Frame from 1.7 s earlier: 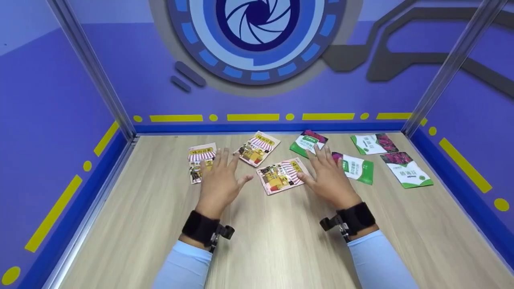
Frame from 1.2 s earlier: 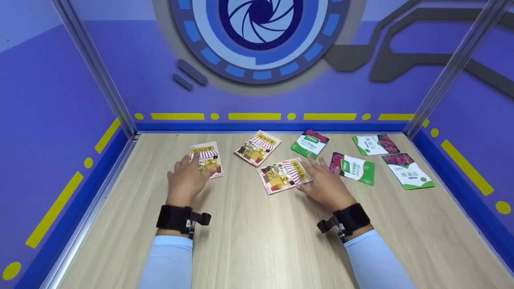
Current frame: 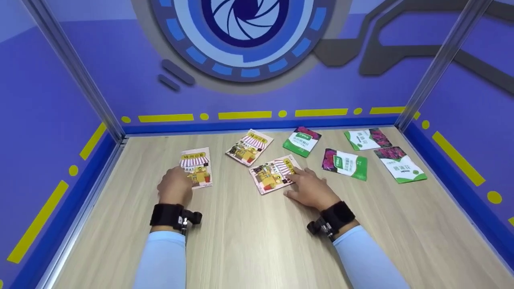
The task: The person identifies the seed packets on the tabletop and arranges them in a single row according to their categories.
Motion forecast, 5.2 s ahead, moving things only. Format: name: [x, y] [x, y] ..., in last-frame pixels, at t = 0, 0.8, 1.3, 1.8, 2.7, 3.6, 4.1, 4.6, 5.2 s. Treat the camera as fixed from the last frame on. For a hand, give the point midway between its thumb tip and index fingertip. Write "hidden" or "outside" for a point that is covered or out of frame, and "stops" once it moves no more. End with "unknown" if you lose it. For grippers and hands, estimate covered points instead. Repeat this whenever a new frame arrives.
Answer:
pink seed packet with striped awning: [196, 168] [193, 172] [195, 165] [206, 151] [248, 140] [259, 145] [262, 142] stops
left hand: [190, 184] [187, 186] [188, 176] [199, 163] [236, 158] [247, 162] stops
right hand: [288, 187] [288, 185] [288, 184] [299, 161] [277, 162] [284, 169] stops

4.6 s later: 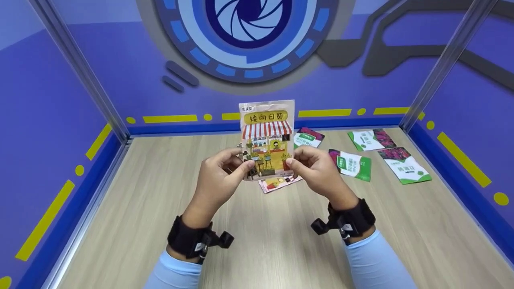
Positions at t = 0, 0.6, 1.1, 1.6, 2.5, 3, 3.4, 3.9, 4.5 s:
pink seed packet with striped awning: [267, 140] [267, 141] [266, 141] [266, 142] [220, 149] [195, 166] [202, 172] [202, 169] [184, 164]
left hand: [253, 160] [252, 160] [252, 162] [250, 161] [209, 159] [186, 173] [191, 175] [217, 190] [193, 181]
right hand: [292, 166] [291, 167] [291, 167] [289, 169] [295, 183] [297, 188] stops

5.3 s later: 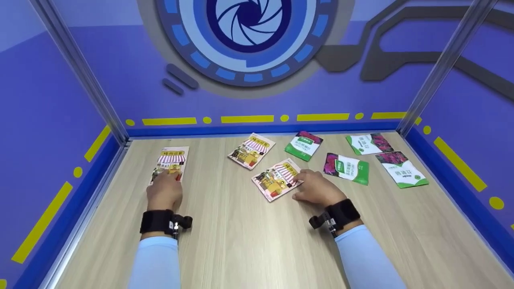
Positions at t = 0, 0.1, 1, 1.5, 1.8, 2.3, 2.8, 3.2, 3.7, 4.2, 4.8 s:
pink seed packet with striped awning: [251, 151] [251, 151] [252, 151] [249, 152] [241, 163] [217, 166] [201, 164] stops
left hand: [180, 180] [181, 177] [246, 172] [253, 178] [242, 183] [224, 185] [212, 184] [213, 184] [211, 183] [211, 182] [224, 179]

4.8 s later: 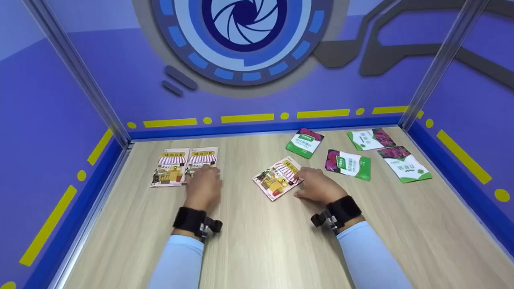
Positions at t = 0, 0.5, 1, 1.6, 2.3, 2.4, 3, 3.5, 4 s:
pink seed packet with striped awning: [279, 178] [279, 178] [276, 179] [275, 180] [273, 178] [272, 178] [244, 168] [233, 164] [231, 164]
left hand: [225, 178] [261, 188] [268, 192] [267, 198] [265, 197] [265, 197] [246, 191] [240, 191] [241, 192]

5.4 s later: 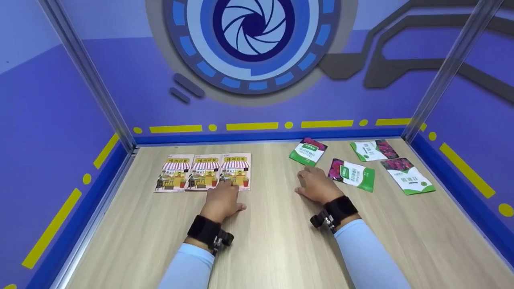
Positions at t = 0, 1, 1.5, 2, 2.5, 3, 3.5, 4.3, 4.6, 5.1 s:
green and magenta seed packet: [308, 152] [284, 164] [271, 172] [266, 173] stops
green and magenta seed packet: [352, 174] [352, 174] [352, 174] [352, 174] [352, 174] [352, 174] [352, 174] [350, 172] [343, 169] [327, 170]
right hand: [300, 185] [290, 189] [279, 196] [275, 197] [275, 198] [275, 198] [287, 189] [350, 178] [354, 181] [334, 185]

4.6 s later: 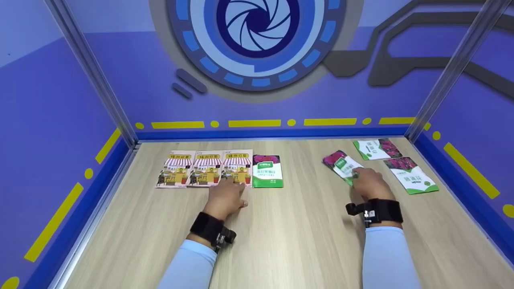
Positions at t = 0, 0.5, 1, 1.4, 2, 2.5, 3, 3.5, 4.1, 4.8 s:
green and magenta seed packet: [345, 167] [330, 168] [307, 172] [299, 171] stops
right hand: [357, 179] [336, 183] [309, 183] [303, 183] [299, 183] [298, 184] [299, 182] [324, 172] [348, 165] [348, 166]

